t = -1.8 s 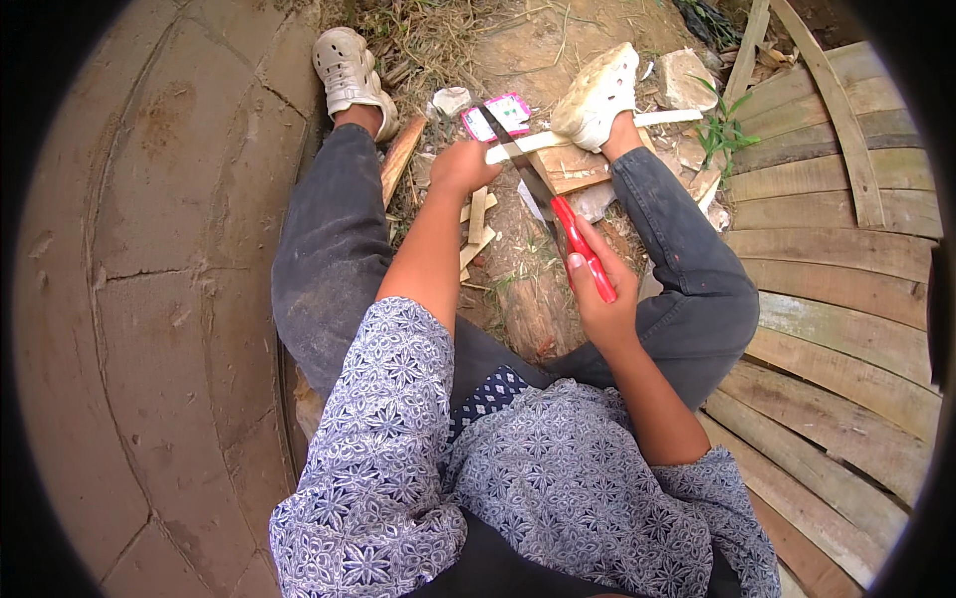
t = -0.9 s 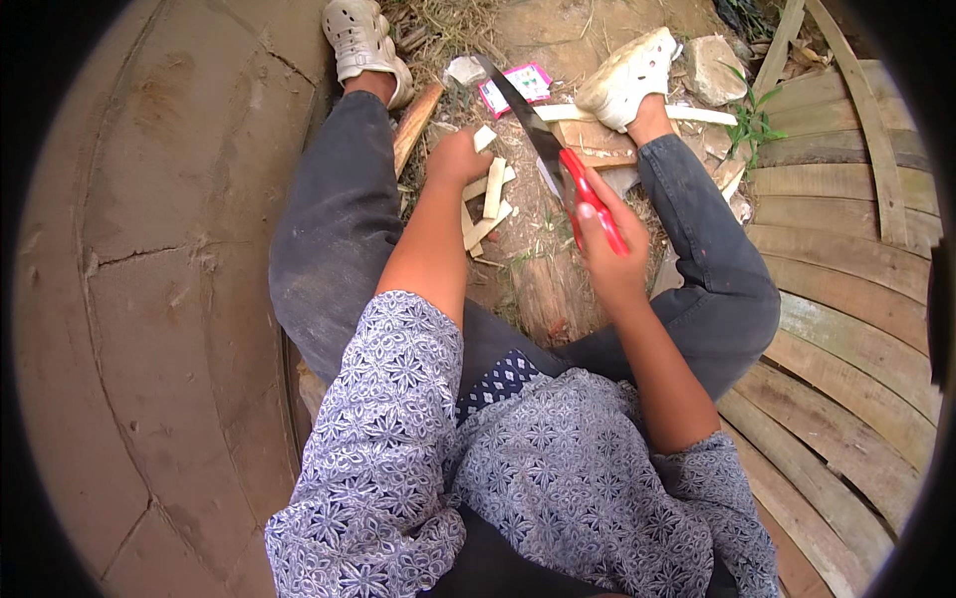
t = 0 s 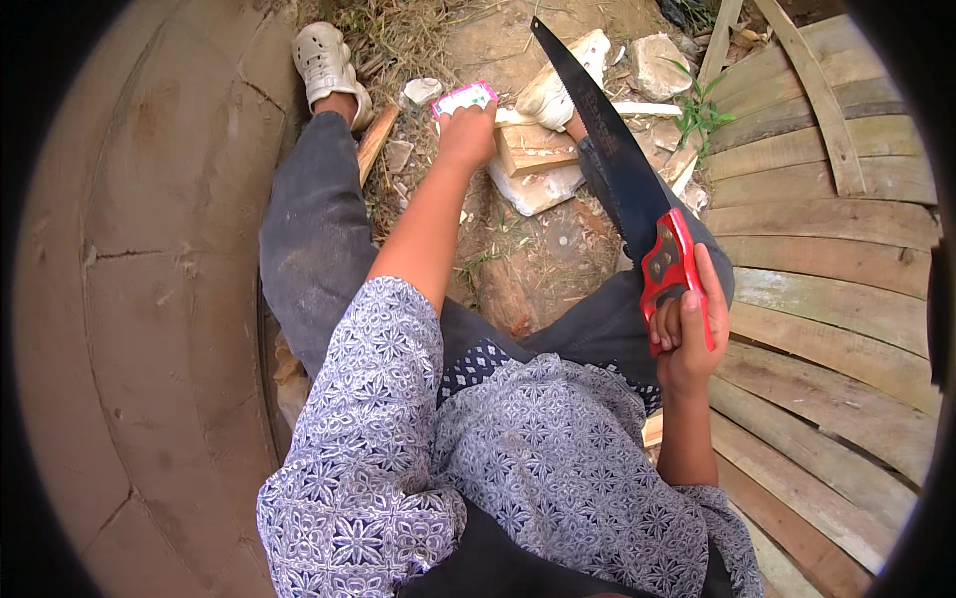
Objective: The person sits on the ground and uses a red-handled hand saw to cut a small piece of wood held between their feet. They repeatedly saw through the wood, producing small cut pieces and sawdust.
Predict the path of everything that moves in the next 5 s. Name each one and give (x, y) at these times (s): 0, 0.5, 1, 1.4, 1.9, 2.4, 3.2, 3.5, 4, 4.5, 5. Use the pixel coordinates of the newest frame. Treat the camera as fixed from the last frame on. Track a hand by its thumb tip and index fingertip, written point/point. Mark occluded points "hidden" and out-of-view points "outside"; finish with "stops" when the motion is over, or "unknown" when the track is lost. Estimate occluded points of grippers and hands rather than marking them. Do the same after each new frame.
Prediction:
red-handled hand saw: (635, 191) (613, 202) (585, 188) (561, 175) (549, 180) (550, 182) (517, 181) (516, 172) (532, 208) (498, 150) (493, 124)
long pale wood strip: (575, 112) (512, 127) (515, 126) (496, 127) (484, 131) (490, 125) (516, 120) (525, 119) stops
left hand: (481, 128)/(493, 103) (426, 133)/(441, 115) (456, 140)/(464, 110) (464, 139)/(461, 114) (459, 138)/(455, 118) (458, 137)/(454, 119) (442, 134)/(440, 128) (447, 135)/(439, 130) (442, 137)/(436, 130) (443, 143)/(443, 134) (448, 142)/(446, 136)
right hand: (692, 288)/(696, 243) (676, 299)/(678, 246) (655, 283)/(653, 237) (636, 258)/(632, 215) (625, 259)/(621, 218) (614, 261)/(614, 219) (550, 248)/(555, 213) (536, 226)/(539, 193) (561, 275)/(564, 232) (517, 200)/(520, 167) (505, 162)/(508, 138)

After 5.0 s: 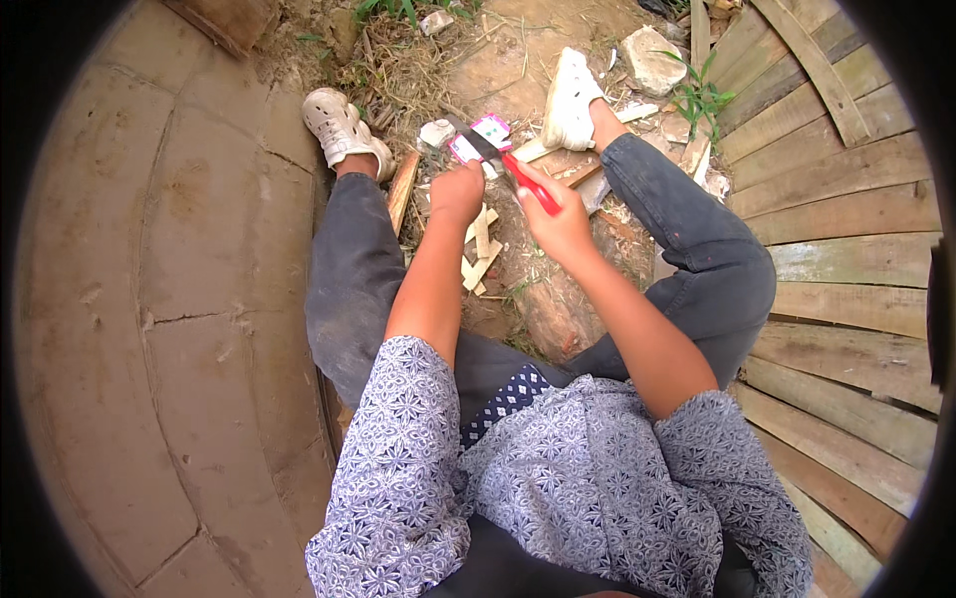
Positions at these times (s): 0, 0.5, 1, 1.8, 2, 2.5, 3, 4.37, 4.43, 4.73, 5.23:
red-handled hand saw: (505, 161) (516, 176) (516, 183) (527, 189) (522, 187) (519, 187) (532, 198) (517, 186) (518, 185) (511, 179) (530, 178)
left hand: (470, 183)/(467, 177) (469, 182)/(467, 174) (478, 188)/(465, 179) (490, 202)/(469, 192) (487, 195)/(472, 192) (496, 196)/(474, 194) (484, 197)/(470, 195) stops
right hand: (523, 196)/(522, 172) (540, 204)/(537, 180) (540, 222)/(537, 193) (553, 230)/(550, 200) (548, 222)/(547, 192) (543, 225)/(540, 195) (565, 248)/(560, 214) (539, 224)/(535, 193) (540, 221)/(535, 191) (540, 205)/(536, 179) (553, 214)/(553, 185)

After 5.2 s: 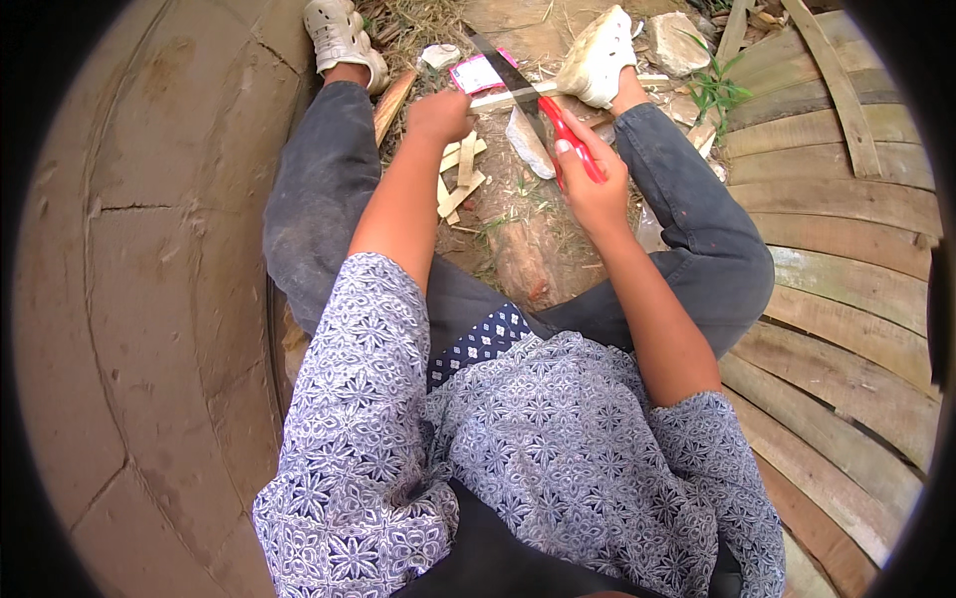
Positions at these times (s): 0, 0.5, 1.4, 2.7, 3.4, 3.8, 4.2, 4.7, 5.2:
red-handled hand saw: (539, 103) (526, 110) (515, 110) (530, 108) (522, 117) (548, 161) (527, 109) (534, 145) (544, 129)
right hand: (557, 144)/(561, 117) (541, 155)/(546, 123) (533, 158)/(538, 127) (555, 148)/(556, 121) (541, 164)/(544, 133) (575, 219)/(579, 181) (550, 150)/(551, 125) (556, 196)/(560, 160) (568, 180)/(570, 149)

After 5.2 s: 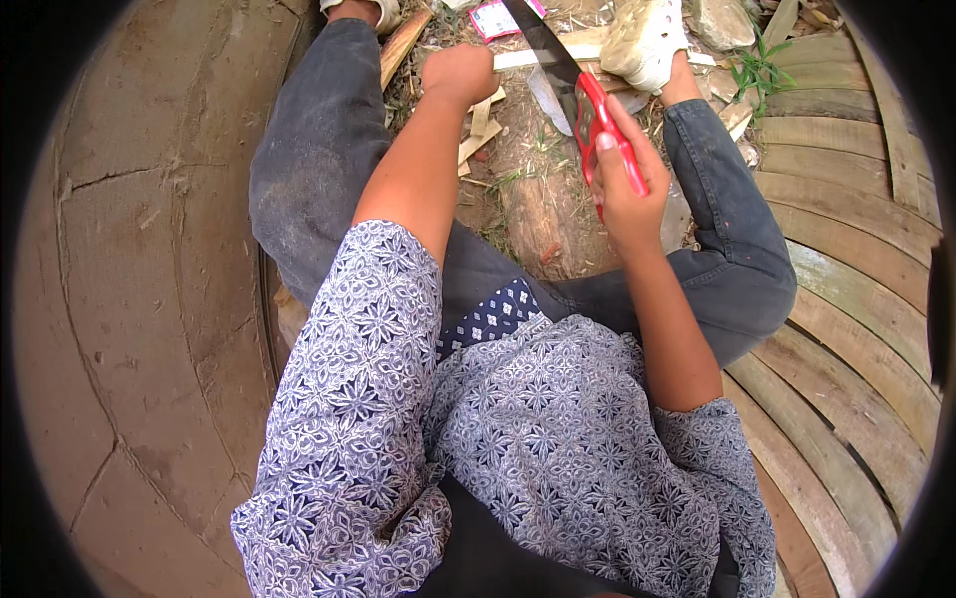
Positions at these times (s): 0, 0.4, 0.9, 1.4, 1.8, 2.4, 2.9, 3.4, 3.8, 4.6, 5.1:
red-handled hand saw: (575, 82) (567, 83) (565, 83) (594, 151) (561, 86) (557, 71) (574, 142) (564, 78) (569, 106) (574, 129) (546, 52)
right hand: (598, 142)/(603, 108) (591, 133)/(594, 101) (589, 138)/(592, 104) (636, 210)/(640, 167) (590, 138)/(592, 105) (583, 120)/(586, 93) (600, 215)/(606, 177) (589, 128)/(593, 97) (584, 178)/(593, 137) (601, 197)/(607, 156) (567, 88)/(568, 61)

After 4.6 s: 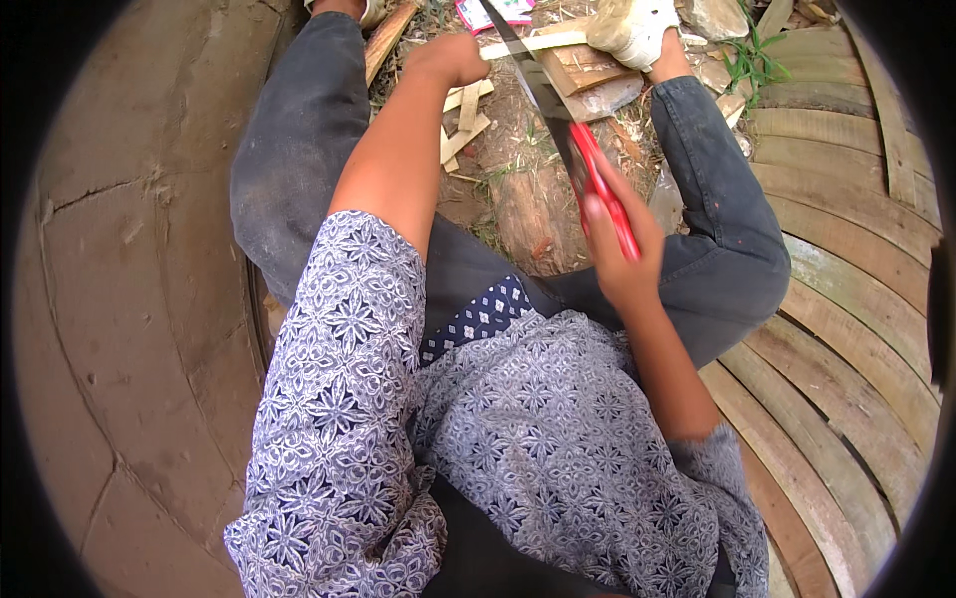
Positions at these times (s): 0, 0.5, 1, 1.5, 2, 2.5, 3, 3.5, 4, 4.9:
red-handled hand saw: (566, 126) (537, 46) (544, 79) (586, 153) (552, 82) (603, 63) (572, 96) (567, 91) (586, 97) (700, 122)
long pale wood strip: (565, 39) (574, 40) (561, 39) (559, 40) (560, 37) (541, 36) (560, 34) (569, 29) (589, 33) (601, 35)
short pale wood piece: hidden hidden hidden hidden hidden hidden hidden (479, 62) (419, 62) hidden
left hand: (478, 65)/(465, 57) (483, 70)/(469, 62) (482, 75)/(469, 68) (475, 74)/(461, 69) (473, 69)/(459, 62) (474, 70)/(462, 65) (479, 73)/(467, 69) (484, 75)/(475, 70) (439, 68)/(419, 62) (532, 50)/(533, 41)
right hand: (594, 195)/(600, 152) (558, 83)/(559, 54) (570, 132)/(573, 99) (618, 228)/(622, 184) (585, 129)/(587, 96) (654, 133)/(653, 87) (616, 153)/(614, 120) (612, 156)/(610, 123) (633, 164)/(630, 129) (736, 217)/(736, 175)

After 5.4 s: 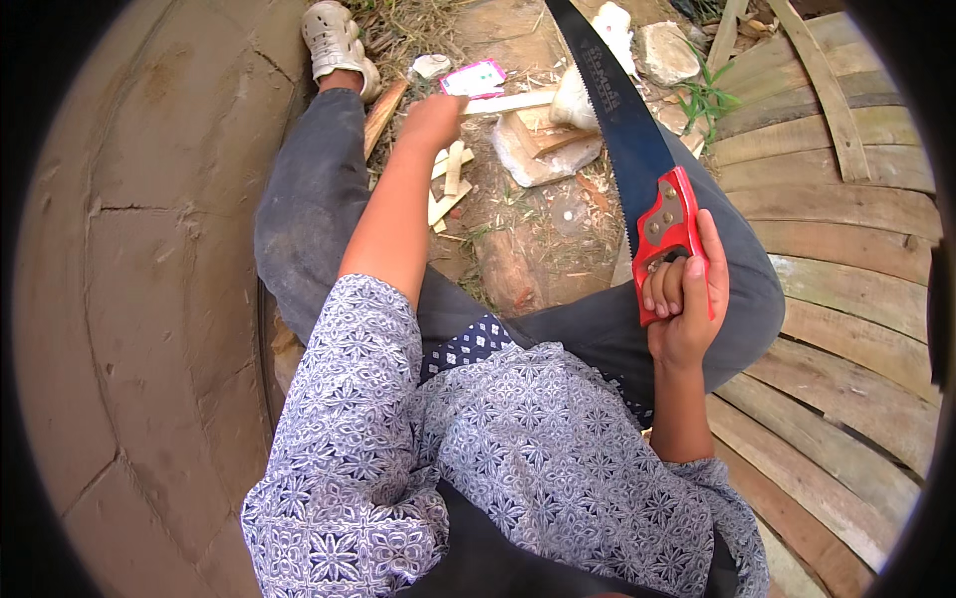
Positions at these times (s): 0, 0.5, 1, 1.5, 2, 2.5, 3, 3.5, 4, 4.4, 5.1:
red-handled hand saw: (635, 157) (583, 137) (567, 132) (561, 141) (555, 145) (563, 156) (552, 158) (552, 146) (552, 140) (550, 129) (556, 145)
long pale wood strip: (523, 100) (511, 99) (502, 98) (498, 98) (495, 100) (534, 92) (536, 94) (534, 89) (529, 88) (534, 84) (534, 92)
left hand: (462, 118)/(468, 106) (481, 123)/(483, 105) (480, 120)/(478, 101) (478, 121)/(477, 100) (478, 123)/(477, 101) (485, 122)/(462, 109) (479, 122)/(458, 112) (457, 114)/(451, 109) (456, 114)/(451, 108) (455, 113)/(452, 108) (463, 118)/(460, 111)
right hand: (694, 254)/(691, 209) (653, 217)/(649, 177) (641, 205)/(634, 167) (632, 211)/(624, 175) (624, 212)/(617, 177) (601, 222)/(599, 190) (581, 226)/(580, 197) (585, 210)/(578, 181) (595, 191)/(582, 167) (592, 163)/(575, 147) (602, 183)/(590, 166)

